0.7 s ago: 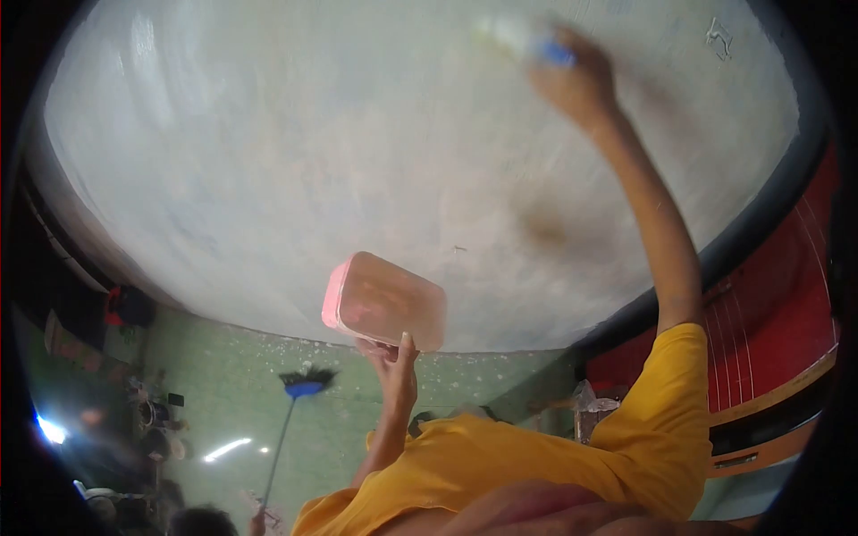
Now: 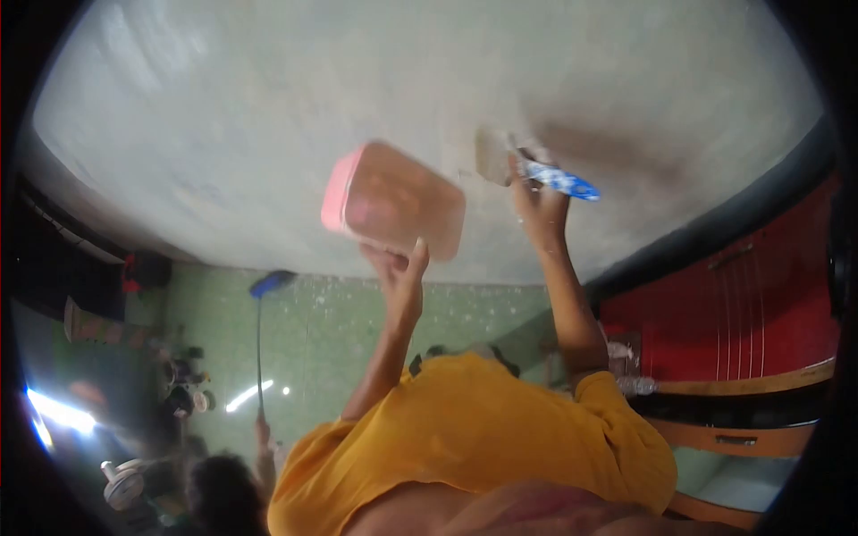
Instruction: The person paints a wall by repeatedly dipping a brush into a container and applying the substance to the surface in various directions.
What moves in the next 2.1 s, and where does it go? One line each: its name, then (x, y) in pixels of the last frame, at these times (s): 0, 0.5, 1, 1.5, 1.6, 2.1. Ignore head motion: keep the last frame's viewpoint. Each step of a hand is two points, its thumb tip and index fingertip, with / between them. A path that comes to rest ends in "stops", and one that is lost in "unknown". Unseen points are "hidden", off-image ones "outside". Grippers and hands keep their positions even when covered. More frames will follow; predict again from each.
pink plastic container: (394, 201) (529, 215) (621, 248) (649, 218) (651, 208) (618, 191)
blue-handled paintbrush: (532, 169) (607, 268) (668, 300) (685, 278) (688, 276) (665, 268)
left hand: (422, 242)/(373, 225) (555, 273)/(507, 226) (632, 301)/(598, 254) (658, 274)/(632, 228) (661, 265)/(633, 219) (620, 244)/(594, 195)
right hand: (514, 158)/(521, 142) (583, 259)/(593, 247) (655, 288)/(657, 286) (671, 265)/(679, 260) (671, 258)/(679, 254) (657, 255)/(656, 255)

